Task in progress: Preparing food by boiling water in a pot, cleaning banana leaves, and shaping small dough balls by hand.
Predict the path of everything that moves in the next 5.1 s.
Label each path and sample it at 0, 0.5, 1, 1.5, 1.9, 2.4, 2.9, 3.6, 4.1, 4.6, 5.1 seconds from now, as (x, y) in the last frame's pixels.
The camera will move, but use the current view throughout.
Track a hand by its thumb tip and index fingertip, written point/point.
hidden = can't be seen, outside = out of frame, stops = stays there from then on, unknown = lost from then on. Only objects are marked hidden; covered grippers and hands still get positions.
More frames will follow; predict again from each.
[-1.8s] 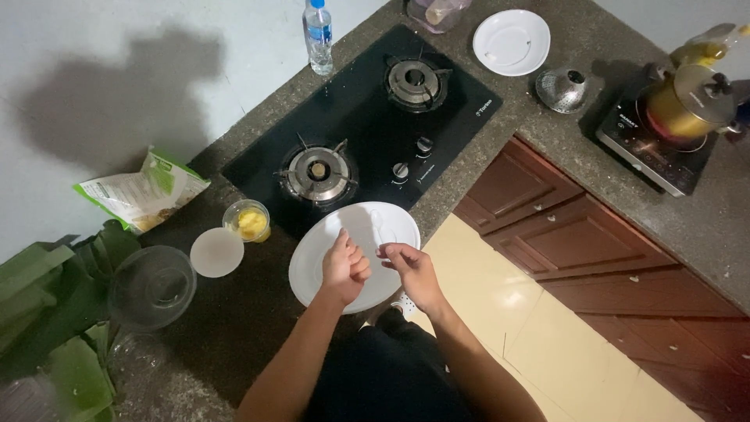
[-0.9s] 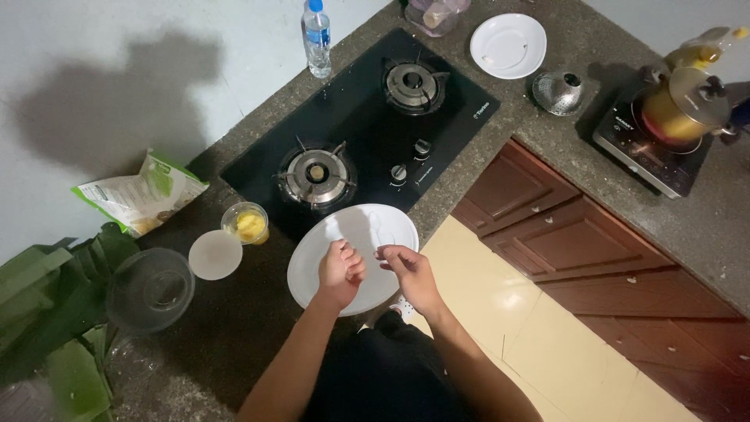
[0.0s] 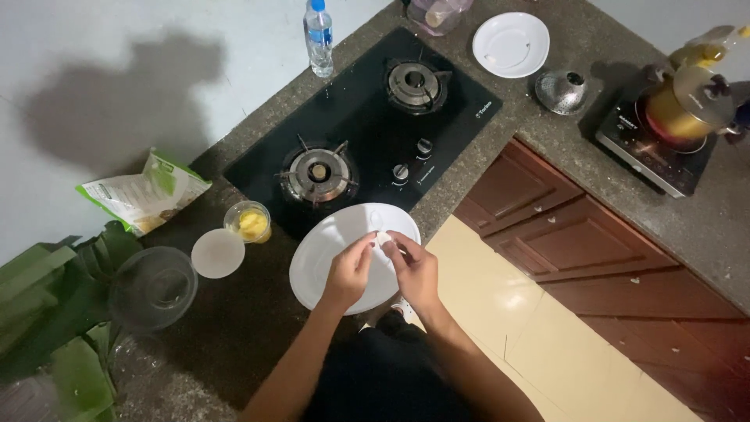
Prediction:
small white dough piece: (380, 239) (375, 232) (376, 235) (364, 242) (343, 252) (340, 260) (337, 259) hidden hidden hidden hidden
small white dough piece: (386, 239) (378, 233) (382, 235) (385, 237) (385, 242) (408, 248) (396, 250) (375, 254) (368, 257) (365, 251) (369, 248)
left hand: (370, 249)/(374, 233) (367, 252)/(379, 232) (363, 255)/(379, 237) (358, 251)/(369, 241) (343, 253)/(346, 254) (340, 271)/(341, 256) (334, 266)/(335, 256) (354, 258)/(356, 256) (360, 254)/(365, 255) (359, 247)/(361, 247) (362, 247)/(362, 247)
right hand: (387, 244)/(388, 234) (380, 236)/(380, 246) (390, 240)/(383, 241) (391, 240)/(385, 241) (387, 247)/(386, 239) (407, 250)/(403, 244) (389, 259)/(389, 255) (367, 256)/(366, 255) (368, 257)/(364, 252) (370, 260)/(360, 248) (372, 252)/(368, 241)

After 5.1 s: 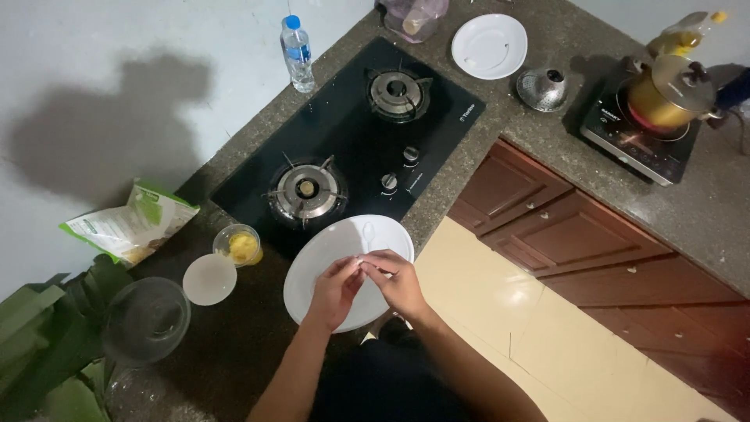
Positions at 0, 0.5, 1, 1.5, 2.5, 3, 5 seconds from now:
small white dough piece: (360, 263) (365, 263) (368, 266) (373, 266) (380, 270) (378, 262) hidden
left hand: (354, 262)/(354, 261) (363, 259)/(364, 260) (362, 261)/(363, 259) (369, 265)/(375, 269) (377, 264)/(383, 269) (373, 264)/(380, 270) (346, 227)/(322, 221)
right hand: (362, 267)/(358, 256) (368, 269)/(365, 262) (374, 273)/(364, 260) (374, 271)/(371, 264) (380, 271)/(378, 264) (387, 264)/(378, 257) (333, 260)/(320, 216)

